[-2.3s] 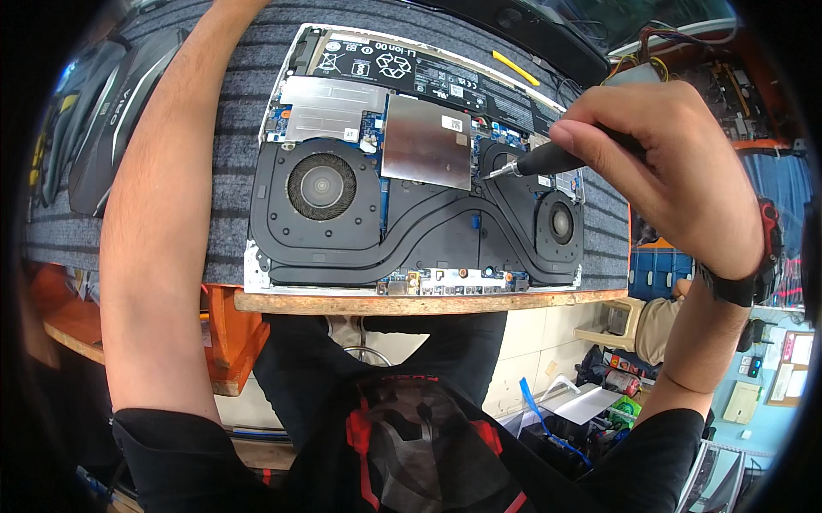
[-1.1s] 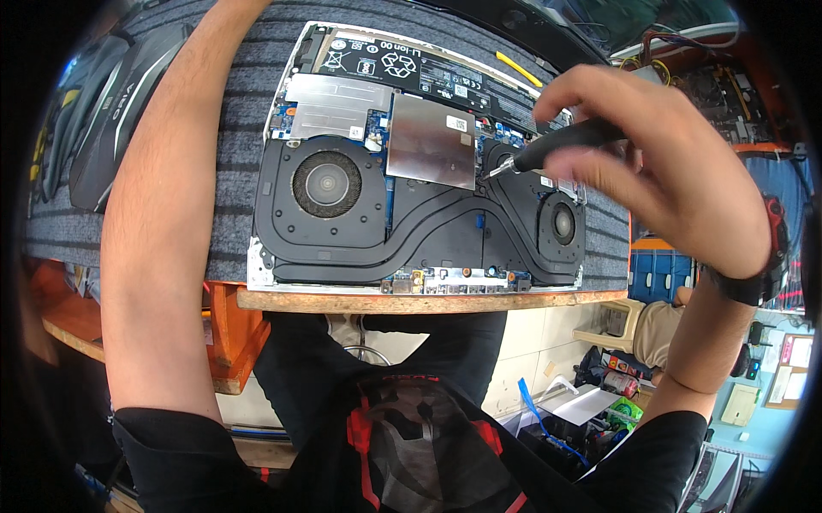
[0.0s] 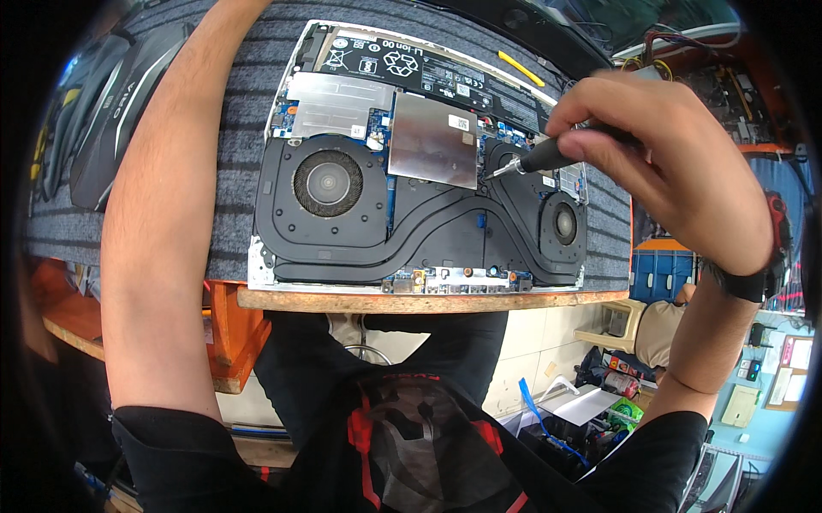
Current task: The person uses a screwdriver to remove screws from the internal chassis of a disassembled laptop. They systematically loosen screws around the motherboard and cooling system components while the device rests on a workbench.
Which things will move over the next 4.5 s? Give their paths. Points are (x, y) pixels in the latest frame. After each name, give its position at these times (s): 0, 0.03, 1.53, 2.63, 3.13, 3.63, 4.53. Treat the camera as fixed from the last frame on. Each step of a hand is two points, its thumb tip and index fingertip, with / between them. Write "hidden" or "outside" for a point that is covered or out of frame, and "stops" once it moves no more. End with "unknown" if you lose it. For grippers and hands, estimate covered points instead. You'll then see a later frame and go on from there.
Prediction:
black-handled screwdriver: (551, 154) (547, 154) (593, 257) (583, 264) (580, 270) (581, 273) (572, 275)
right hand: (582, 149)/(575, 127) (582, 149)/(575, 127) (629, 266)/(632, 234) (592, 296)/(598, 255) (606, 296)/(602, 260) (597, 309)/(580, 264) (612, 296)/(600, 252)

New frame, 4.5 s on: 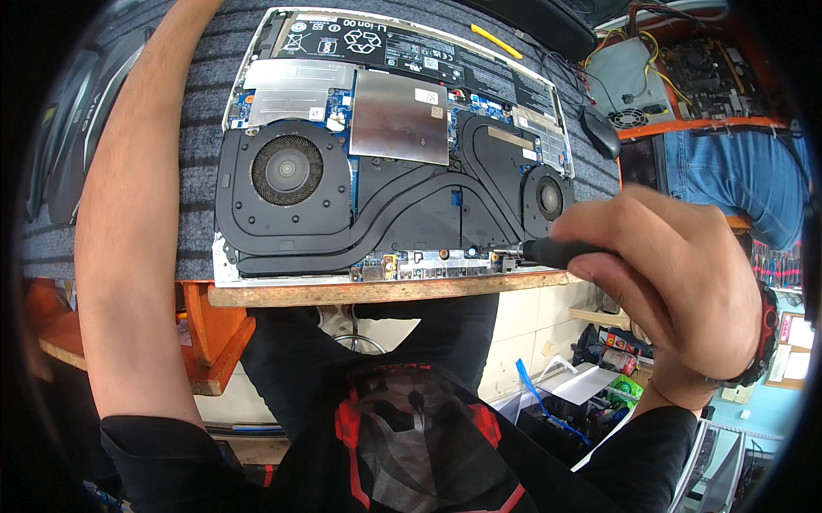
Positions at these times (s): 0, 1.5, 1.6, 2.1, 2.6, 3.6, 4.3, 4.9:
black-handled screwdriver: (557, 253) (594, 133) (590, 144) (587, 145) (584, 139) (588, 139) (589, 144) (603, 132)
right hand: (603, 275)/(588, 226) (618, 129)/(625, 119) (612, 138)/(621, 130) (608, 136)/(625, 136) (610, 137)/(599, 112) (616, 144)/(607, 120) (617, 138)/(608, 121) (641, 152)/(639, 116)

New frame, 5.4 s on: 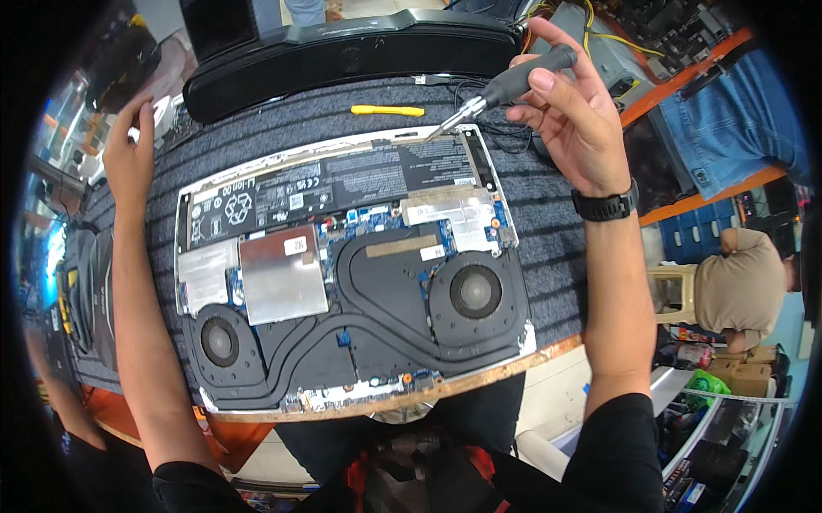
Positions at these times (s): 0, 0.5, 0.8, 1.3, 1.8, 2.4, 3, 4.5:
black-handled screwdriver: (506, 87) (541, 130) (537, 139) (540, 139) (538, 140) (551, 135) (557, 131) (558, 129)
right hand: (549, 69)/(532, 22) (555, 92)/(514, 49) (537, 96)/(497, 50) (545, 95)/(507, 50) (544, 93)/(508, 47) (541, 92)/(506, 49) (544, 93)/(514, 53) (546, 94)/(517, 54)

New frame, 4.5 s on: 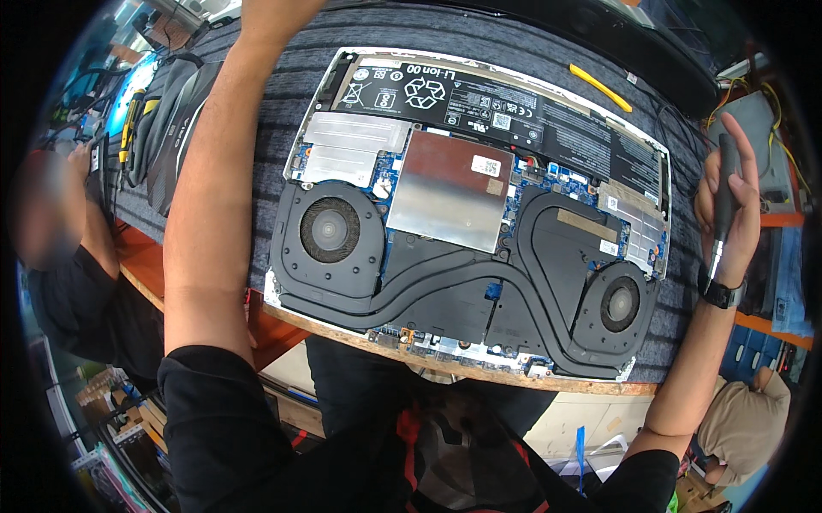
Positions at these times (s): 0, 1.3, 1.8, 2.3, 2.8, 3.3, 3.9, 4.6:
black-handled screwdriver: (726, 203) (729, 132) (737, 139) (731, 143) (730, 145) (733, 150) (740, 146) (738, 158)
left hand: outside (726, 176)/(696, 138) (287, 9)/(286, 7) (316, 18)/(317, 14) (297, 9)/(293, 7) (672, 144)/(674, 115) (677, 143)/(670, 116) (683, 177)/(680, 136)
right hand: (735, 170)/(719, 115) (754, 158)/(747, 114) (763, 165)/(764, 139) (755, 165)/(756, 138) (757, 163)/(757, 132) (770, 177)/(774, 135) (778, 180)/(777, 136) (771, 184)/(782, 134)

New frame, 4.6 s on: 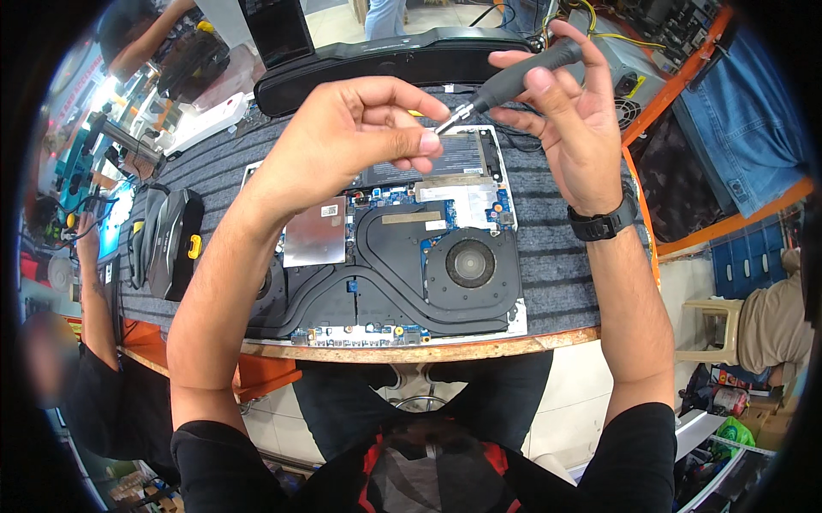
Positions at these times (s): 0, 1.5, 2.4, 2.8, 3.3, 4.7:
black-handled screwdriver: (505, 86) (519, 172) (506, 198) (516, 194) (515, 196) (543, 278)
left hand: (431, 142)/(440, 113) (174, 162)/(178, 143) (193, 153)/(197, 138) (201, 154)/(205, 138) (205, 155)/(210, 138) (335, 232)/(338, 215)
right hand: (538, 75)/(553, 23) (500, 210)/(518, 119) (496, 187)/(513, 164) (515, 168)/(519, 156) (524, 180)/(518, 155) (562, 279)/(563, 236)

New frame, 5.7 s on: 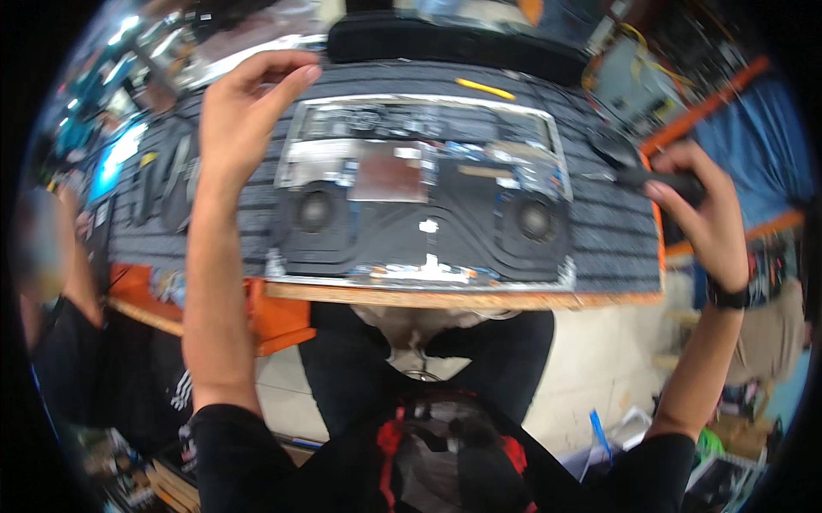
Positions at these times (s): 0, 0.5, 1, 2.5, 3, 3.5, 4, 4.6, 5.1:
black-handled screwdriver: (638, 180) (644, 227) (641, 233) (640, 250) (627, 226) (549, 165) (539, 162) (537, 157) (529, 165)
left hand: (310, 77)/(309, 67) (289, 64)/(286, 61) (295, 70)/(291, 69) (260, 50)/(254, 48) (271, 45)/(263, 44) (274, 43)/(265, 40) (274, 42)/(268, 38) (277, 40)/(273, 35) (281, 40)/(274, 36)
right hand: (653, 195)/(663, 174) (651, 236)/(653, 234) (649, 244)/(654, 240) (635, 258)/(699, 218) (639, 231)/(697, 187) (552, 167)/(605, 105) (538, 172)/(585, 105) (542, 164)/(576, 94) (524, 176)/(517, 150)

